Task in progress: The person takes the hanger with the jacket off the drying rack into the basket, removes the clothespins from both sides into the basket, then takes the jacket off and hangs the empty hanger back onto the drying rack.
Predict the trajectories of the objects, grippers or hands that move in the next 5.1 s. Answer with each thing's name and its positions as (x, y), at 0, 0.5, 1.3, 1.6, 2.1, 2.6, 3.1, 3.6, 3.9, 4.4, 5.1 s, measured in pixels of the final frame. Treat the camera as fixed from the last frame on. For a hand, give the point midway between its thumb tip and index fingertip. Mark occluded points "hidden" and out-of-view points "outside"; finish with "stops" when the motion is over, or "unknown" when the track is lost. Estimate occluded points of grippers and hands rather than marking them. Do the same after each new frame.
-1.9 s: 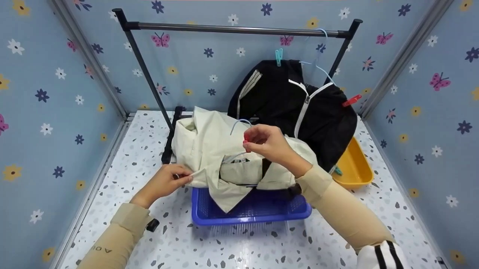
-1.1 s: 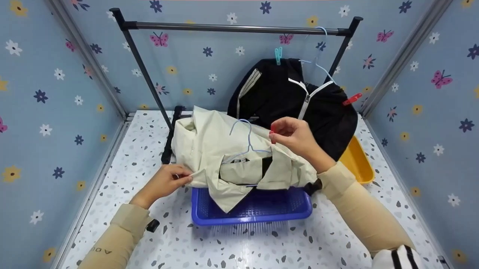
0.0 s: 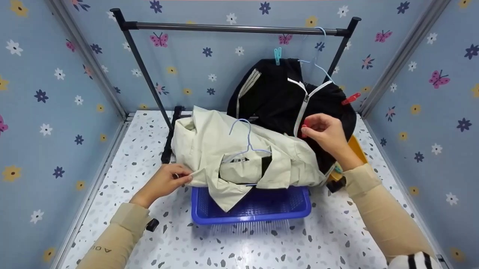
red clothespin: (304, 130) (320, 127) (347, 120) (356, 119) (364, 126) (357, 139) (350, 156) (340, 164) stops
right hand: (299, 123) (315, 119) (343, 112) (352, 111) (359, 119) (350, 137) (343, 151) (352, 138) (356, 126) (354, 112) (330, 113)

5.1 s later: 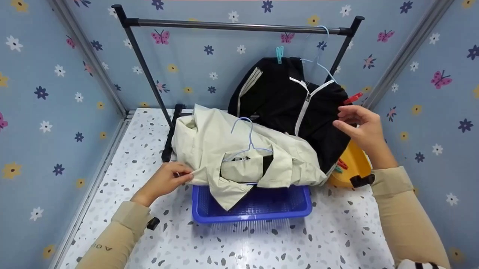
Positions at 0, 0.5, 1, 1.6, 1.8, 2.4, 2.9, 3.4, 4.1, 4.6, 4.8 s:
light blue wire hanger: (249, 152) (249, 152) (249, 152) (249, 152) (249, 152) (249, 155) (262, 147) (273, 139) (273, 137) (271, 133) (266, 132)
left hand: (189, 172) (190, 172) (190, 172) (189, 173) (191, 172) (198, 167) (195, 156) (196, 148) (197, 151) (203, 159) (204, 164)
right hand: (332, 113) (300, 125) (274, 137) (255, 145) (250, 145) (248, 148) (262, 137) (273, 128) (275, 125) (276, 123) (270, 122)

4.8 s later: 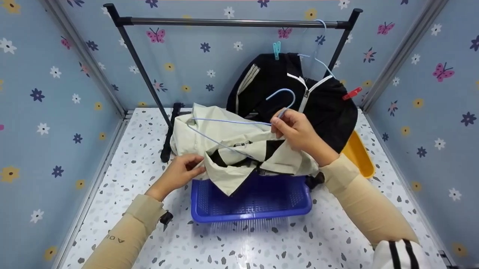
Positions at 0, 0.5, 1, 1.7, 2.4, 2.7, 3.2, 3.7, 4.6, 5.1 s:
light blue wire hanger: (264, 130) (250, 114) (239, 84) (250, 86) (261, 66) (260, 61) (257, 63) (248, 71) (253, 75) (253, 75)
left hand: (202, 163) (202, 166) (203, 168) (203, 170) (203, 170) (203, 171) (203, 170) (202, 170) (203, 173) (203, 178)
right hand: (267, 119) (256, 98) (245, 69) (257, 69) (266, 58) (265, 52) (264, 53) (253, 61) (264, 71) (280, 80)

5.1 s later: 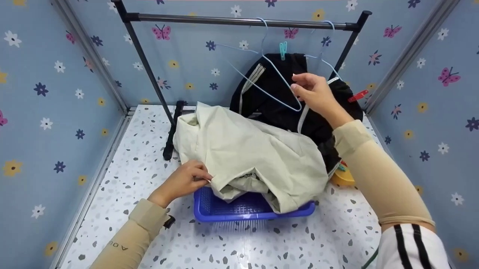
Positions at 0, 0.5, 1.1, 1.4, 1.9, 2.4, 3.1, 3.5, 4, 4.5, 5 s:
cream jacket: (249, 154) (249, 154) (249, 154) (249, 154) (250, 155) (250, 155) (249, 155) (247, 153) (238, 154) stops
left hand: (206, 177) (199, 165) (192, 137) (187, 129) (183, 126) (182, 128) (185, 136) (187, 134) (188, 130) (192, 129) (228, 158)
right hand: (286, 80) (301, 98) (306, 117) (305, 125) (299, 136) (296, 141) (297, 133) (284, 127) (255, 161) (252, 179) (253, 183)

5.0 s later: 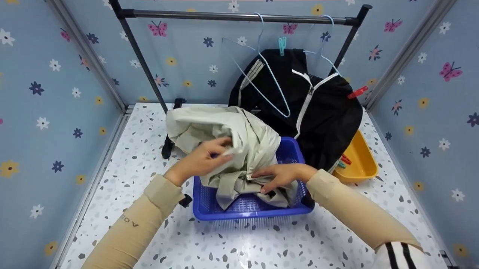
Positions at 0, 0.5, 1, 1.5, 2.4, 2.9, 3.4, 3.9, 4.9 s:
left hand: (227, 156) (245, 183) (248, 189) (245, 187) (234, 168) (219, 153) (168, 122) (167, 128) (172, 102)
right hand: (252, 180) (263, 173) (264, 139) (261, 126) (260, 140) (249, 179) (247, 175) (245, 147) (239, 168)

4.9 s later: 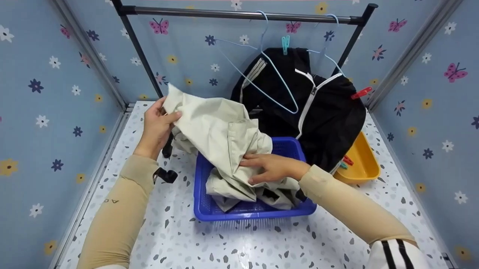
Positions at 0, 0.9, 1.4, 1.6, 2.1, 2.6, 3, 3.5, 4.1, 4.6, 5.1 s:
cream jacket: (233, 149) (241, 158) (241, 159) (239, 160) (238, 160) (238, 161) (237, 160) (244, 161) (256, 168) (255, 169) (252, 170)
left hand: (173, 101) (244, 168) (238, 174) (223, 151) (176, 137) (181, 141) (184, 132) (216, 130) (240, 177) (243, 188) (242, 183)
right hand: (241, 169) (250, 137) (243, 158) (247, 165) (248, 175) (248, 176) (248, 177) (250, 176) (262, 140) (248, 129) (246, 165)

